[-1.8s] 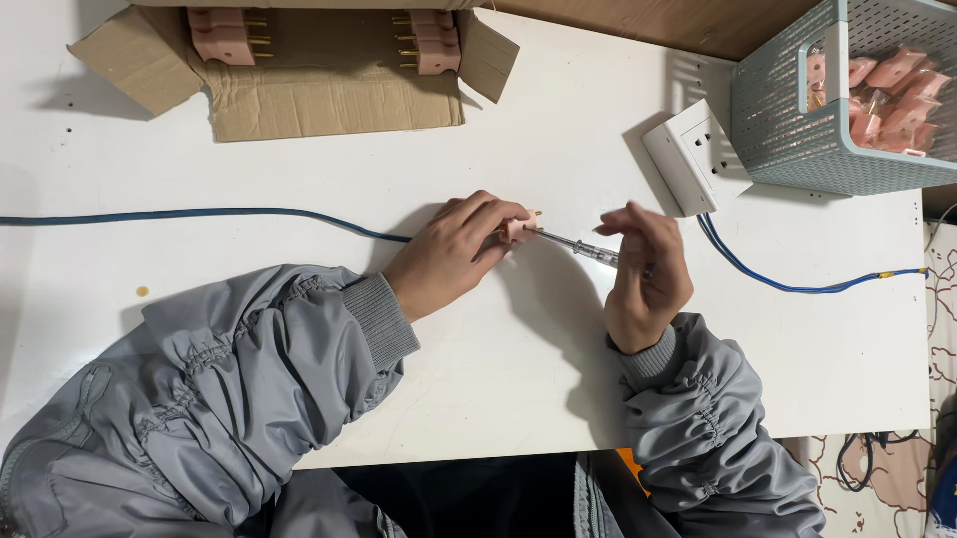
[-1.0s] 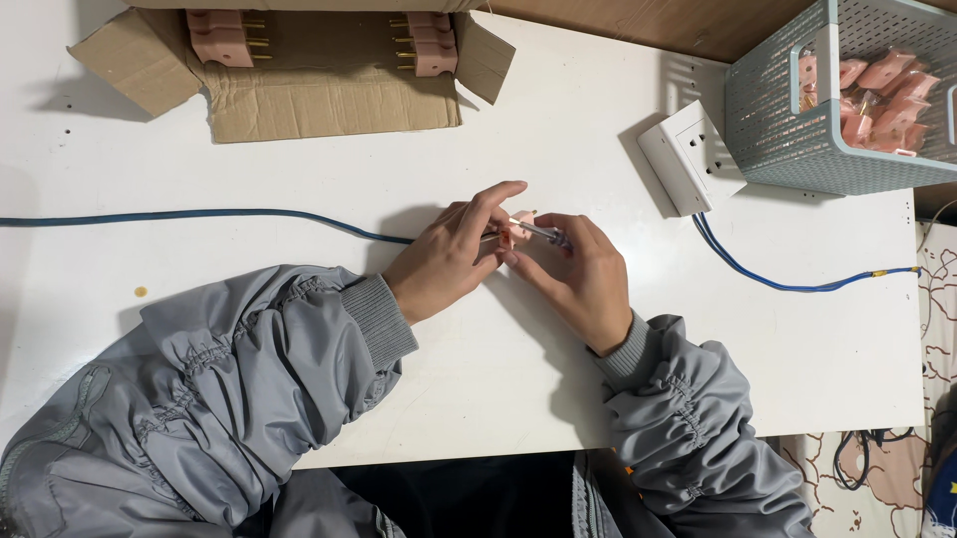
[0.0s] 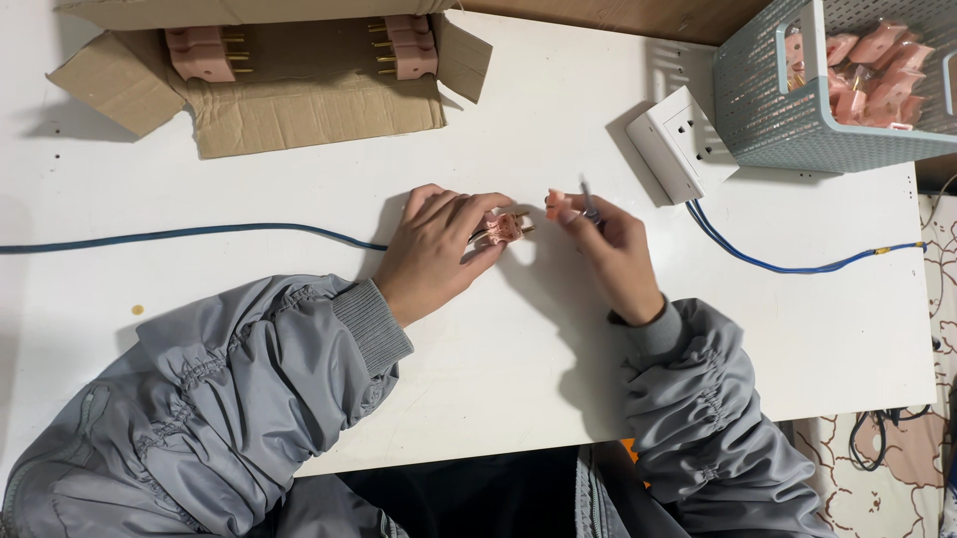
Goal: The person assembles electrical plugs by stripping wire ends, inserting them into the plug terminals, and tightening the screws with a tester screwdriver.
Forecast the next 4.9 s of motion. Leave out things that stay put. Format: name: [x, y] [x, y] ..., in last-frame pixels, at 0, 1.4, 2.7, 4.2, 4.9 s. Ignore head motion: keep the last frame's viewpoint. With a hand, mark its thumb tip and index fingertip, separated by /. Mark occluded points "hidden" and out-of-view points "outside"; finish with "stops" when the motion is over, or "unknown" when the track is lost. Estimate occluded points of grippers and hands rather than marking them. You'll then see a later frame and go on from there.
clear tester screwdriver: [589, 205] [650, 165] [619, 215] [594, 217] [575, 228]
pink plug body with brass pins: [505, 227] [519, 231] [518, 250] [518, 232] [517, 240]
pink plug cover: [558, 206] [568, 188] stops
left hand: [497, 244]/[508, 203] [509, 245]/[514, 218] [530, 275]/[519, 232] [537, 244]/[511, 220] [535, 250]/[504, 233]
right hand: [548, 202]/[547, 207] [631, 170]/[635, 154] [614, 219]/[622, 198] [574, 225]/[605, 205] [576, 257]/[610, 213]

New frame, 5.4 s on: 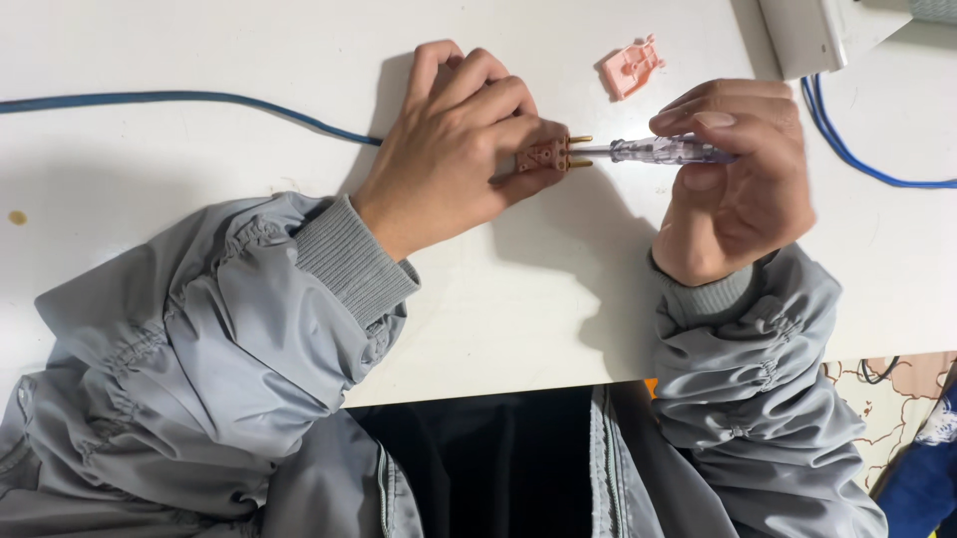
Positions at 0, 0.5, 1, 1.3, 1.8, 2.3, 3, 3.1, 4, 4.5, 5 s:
clear tester screwdriver: [650, 149] [652, 155] [651, 167] [660, 170] [648, 180] [655, 166] [671, 160] [662, 162] [682, 150] [674, 153] [666, 158]
pink plug body with brass pins: [544, 154] [546, 157] [553, 146] [553, 149] [552, 155] [546, 158] [551, 155] [553, 154] [563, 147] stops
left hand: [573, 178]/[534, 140] [569, 178]/[538, 143] [553, 158]/[556, 121] [560, 155]/[565, 128] [558, 178]/[564, 134] [558, 178]/[561, 135] [566, 172]/[561, 135] [565, 170]/[562, 131] [570, 162]/[561, 131] [574, 169]/[575, 127] [571, 173]/[576, 128]
right hand: [706, 158]/[699, 131] [711, 187]/[703, 135] [713, 194]/[739, 165] [707, 206]/[743, 152] [679, 216]/[697, 166] [692, 198]/[734, 137] [703, 193]/[708, 134] [682, 192]/[699, 142] [721, 189]/[714, 132] [709, 183]/[707, 137] [690, 193]/[689, 146]

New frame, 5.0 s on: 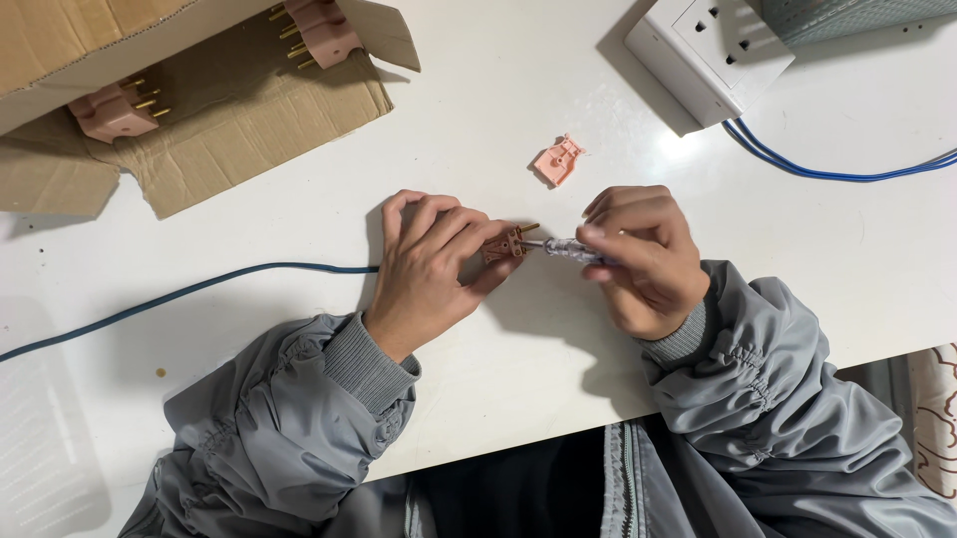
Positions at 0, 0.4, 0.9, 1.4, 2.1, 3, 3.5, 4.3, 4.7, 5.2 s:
clear tester screwdriver: [568, 248] [574, 248] [569, 259] [559, 264] [566, 257] [570, 261] [577, 255] [569, 264] stops
left hand: [520, 258]/[512, 227] [516, 260]/[509, 231] [518, 260]/[512, 230] [519, 262]/[513, 230] [518, 261]/[513, 231] [517, 264]/[512, 232] [519, 266]/[517, 239] [516, 272]/[521, 244] [526, 279]/[525, 238] [521, 271]/[523, 241]
right hand: [594, 270]/[582, 236] [615, 259]/[592, 222] [600, 277]/[580, 233] [578, 285]/[569, 257] [599, 279]/[575, 242] [583, 284]/[566, 246] [601, 270]/[566, 234] [583, 277]/[567, 245] [578, 281]/[563, 253] [580, 283]/[563, 258]

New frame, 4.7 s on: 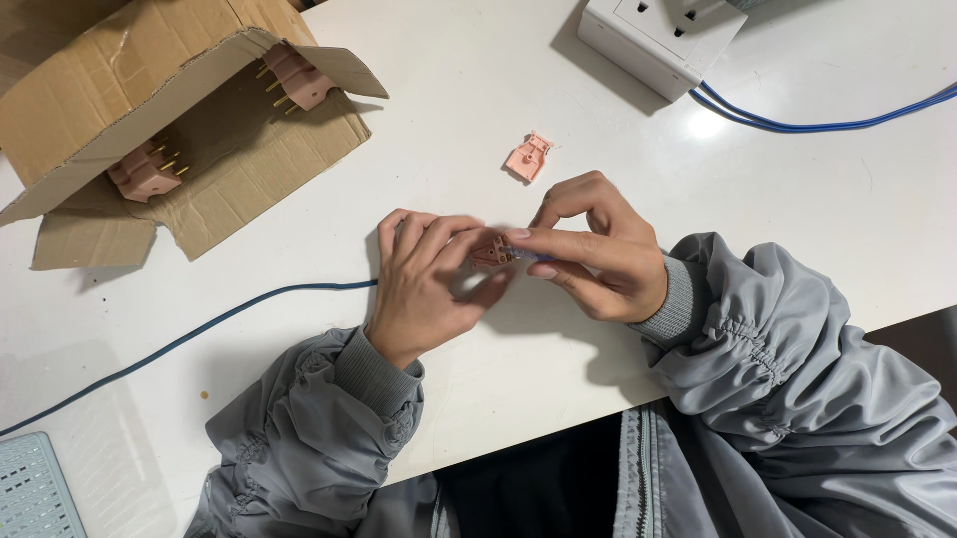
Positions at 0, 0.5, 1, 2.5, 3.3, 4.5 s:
clear tester screwdriver: [529, 256] [524, 253] [534, 264] [530, 259] [541, 201] [599, 178]
small pink clamp piece: hidden hidden hidden hidden [497, 255] [432, 178]
right hand: [537, 263]/[515, 237] [538, 264]/[515, 242] [533, 270]/[512, 246] [530, 271]/[509, 243] [506, 268]/[512, 233] [581, 196]/[594, 125]

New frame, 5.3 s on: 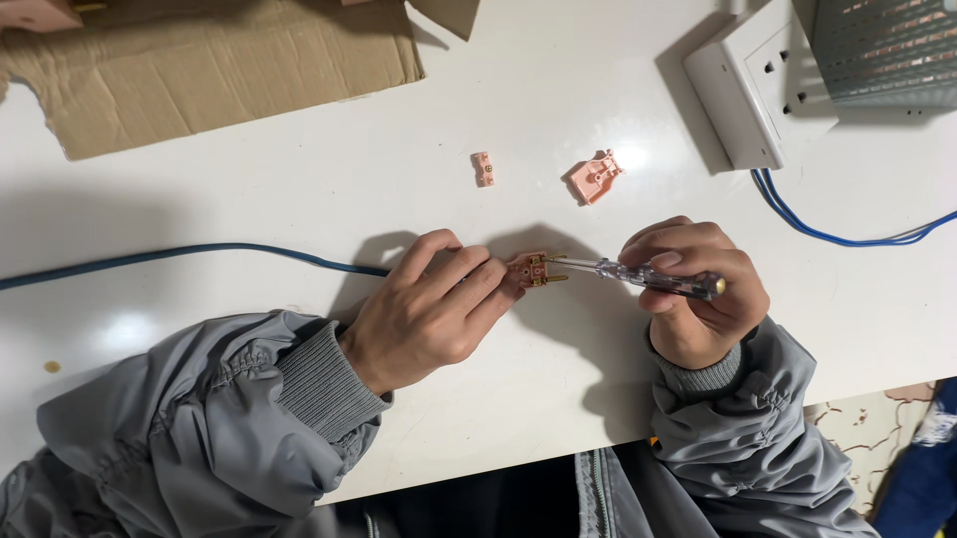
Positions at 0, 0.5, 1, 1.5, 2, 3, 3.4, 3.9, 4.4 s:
clear tester screwdriver: [636, 275] [631, 275] [616, 289] [615, 271] [593, 294] [600, 292] [595, 297] [595, 299] [603, 290]
left hand: [512, 272]/[507, 279] [491, 268]/[493, 286] [495, 269]/[493, 286] [487, 270]/[498, 283] [500, 266]/[522, 256] [501, 269]/[486, 288] [504, 271]/[504, 267] [505, 267]/[508, 263] [493, 263]/[505, 270]
right hand: [651, 295]/[662, 270] [649, 299]/[667, 275] [609, 307]/[667, 277] [649, 301]/[685, 247] [633, 315]/[638, 298] [654, 318]/[657, 288] [647, 334]/[640, 303] [643, 326]/[644, 307] [660, 316]/[668, 289]

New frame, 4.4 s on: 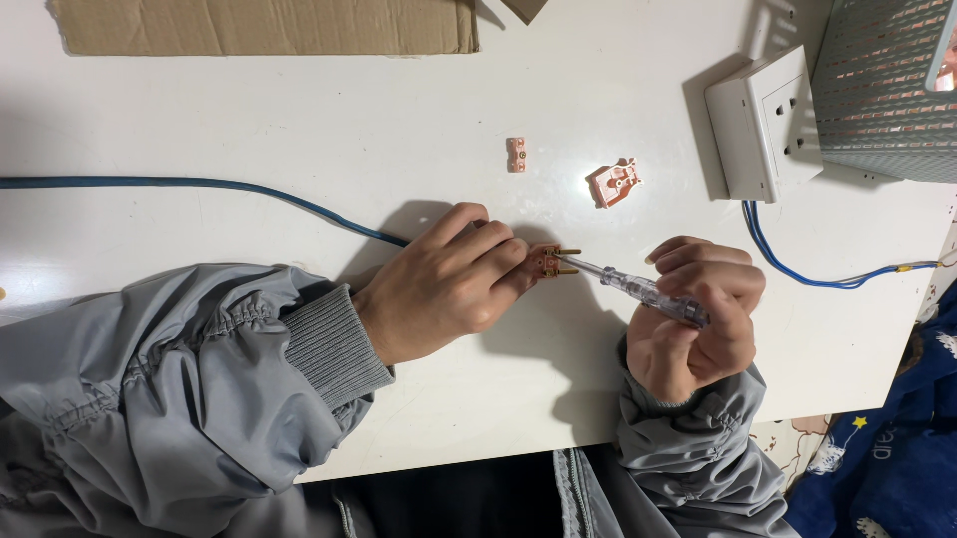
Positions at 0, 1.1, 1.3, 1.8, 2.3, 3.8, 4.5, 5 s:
left hand: [522, 249]/[531, 258] [526, 255]/[507, 275] [522, 256]/[514, 269] [523, 253]/[515, 270] [530, 255]/[516, 267] [506, 245]/[503, 272] [513, 247]/[521, 262] [514, 251]/[491, 286]
right hand: [683, 318]/[707, 290] [685, 317]/[715, 285] [691, 323]/[708, 291] [696, 311]/[733, 275] [699, 308]/[730, 276] [687, 316]/[717, 298] [685, 307]/[716, 301] [685, 328]/[699, 311]

